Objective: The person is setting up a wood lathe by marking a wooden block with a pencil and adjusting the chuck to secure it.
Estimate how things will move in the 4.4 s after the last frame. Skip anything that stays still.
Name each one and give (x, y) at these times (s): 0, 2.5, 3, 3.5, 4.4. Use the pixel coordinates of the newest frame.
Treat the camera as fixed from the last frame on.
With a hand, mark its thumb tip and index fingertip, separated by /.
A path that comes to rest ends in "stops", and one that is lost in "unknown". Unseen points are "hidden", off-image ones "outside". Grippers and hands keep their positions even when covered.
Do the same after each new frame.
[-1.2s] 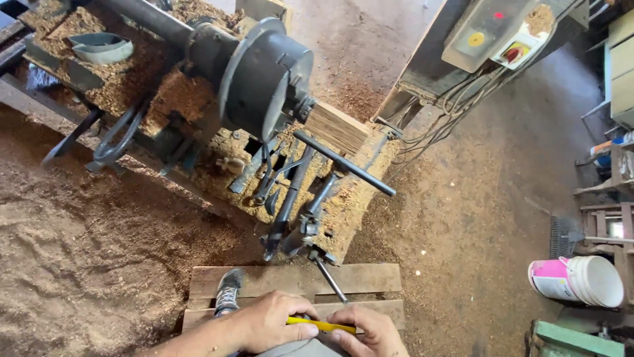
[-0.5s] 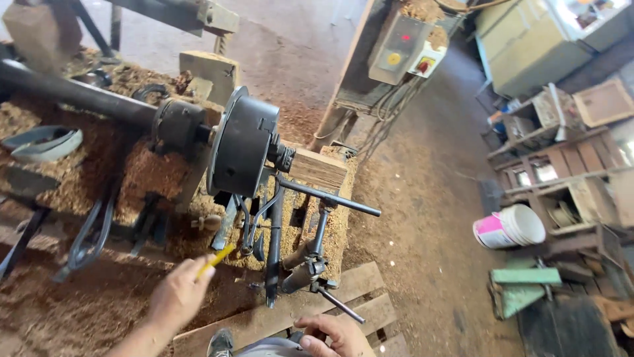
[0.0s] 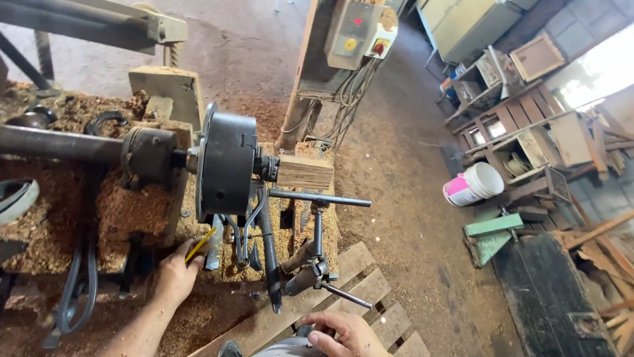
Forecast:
yellow pencil: (200, 245) hidden (262, 337) (273, 346) (280, 335)
small turned wooden knob: hidden hidden (348, 147) (329, 153) (327, 154)
right hand: (313, 336)/(303, 323) (350, 295)/(329, 287) (355, 146)/(341, 137) (337, 149)/(323, 144) (336, 151)/(323, 145)

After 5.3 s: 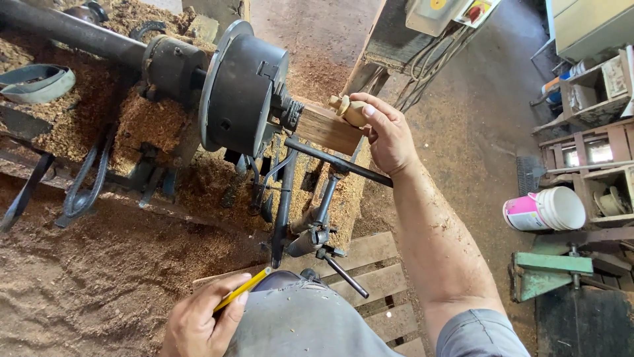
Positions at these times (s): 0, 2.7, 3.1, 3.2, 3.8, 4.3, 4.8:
yellow pencil: (241, 290) hidden (233, 293) (234, 293) (251, 206) (303, 80) (305, 84)
right hand: (363, 108)/(352, 98) (376, 103)/(365, 90) (362, 103)/(351, 94) (361, 103)/(350, 94) (356, 102)/(344, 89) (352, 99)/(340, 85) (351, 97)/(340, 82)

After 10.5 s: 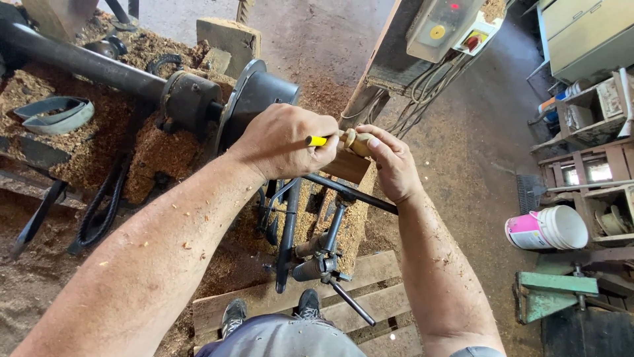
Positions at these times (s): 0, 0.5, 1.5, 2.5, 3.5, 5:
small turned wooden knob: (357, 143) (357, 142) (367, 142) (375, 150) stops
round metal lathe chuck: (258, 100) (258, 100) (265, 110) (263, 116) stops
left hand: (329, 136)/(320, 148) (331, 137)/(319, 148) (344, 137)/(358, 112) (341, 139)/(347, 115) (341, 138)/(346, 115) (343, 133)/(348, 113)
right hand: (369, 139)/(359, 126) (369, 140)/(359, 126) (378, 141)/(367, 129) (381, 151)/(370, 140) (375, 159)/(369, 140) (375, 153)/(368, 139)

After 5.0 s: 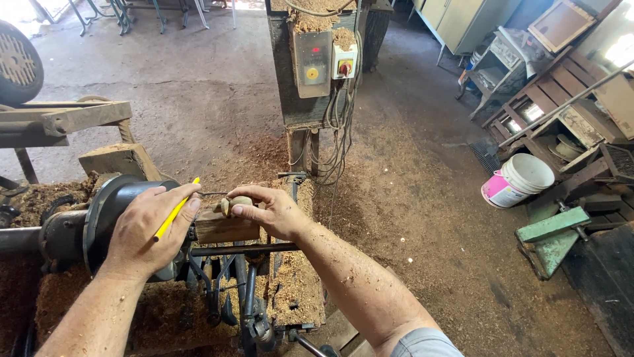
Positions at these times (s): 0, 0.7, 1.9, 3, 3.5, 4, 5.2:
yellow pencil: (175, 211) (173, 212) (164, 208) (157, 203) (159, 198) (168, 195) (176, 260)
left hand: (194, 206)/(198, 187) (185, 203)/(188, 190) (166, 204)/(178, 196) (158, 200)/(171, 197) (167, 193)/(179, 185) (187, 193)/(192, 175) (198, 260)/(190, 233)

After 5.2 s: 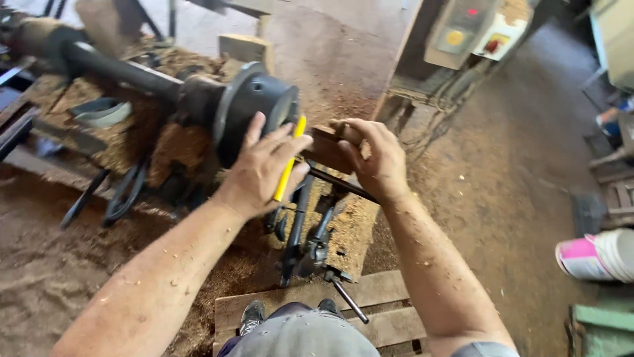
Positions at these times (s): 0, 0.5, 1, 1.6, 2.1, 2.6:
yellow pencil: (290, 159) (239, 299) (207, 292) (213, 275) (196, 232) (208, 209)
small turned wooden knob: (349, 133) (340, 136) (291, 205) (232, 286) (213, 208) hidden
left hand: (308, 168)/(312, 141) (255, 297)/(269, 273) (214, 296)/(232, 296) (227, 289)/(236, 291) (209, 215)/(216, 230) (221, 208)/(223, 225)
right hand: (340, 143)/(347, 120) (339, 143)/(340, 126) (220, 269)/(210, 265) (217, 303)/(210, 272) (245, 273)/(246, 258) (277, 274)/(270, 268)

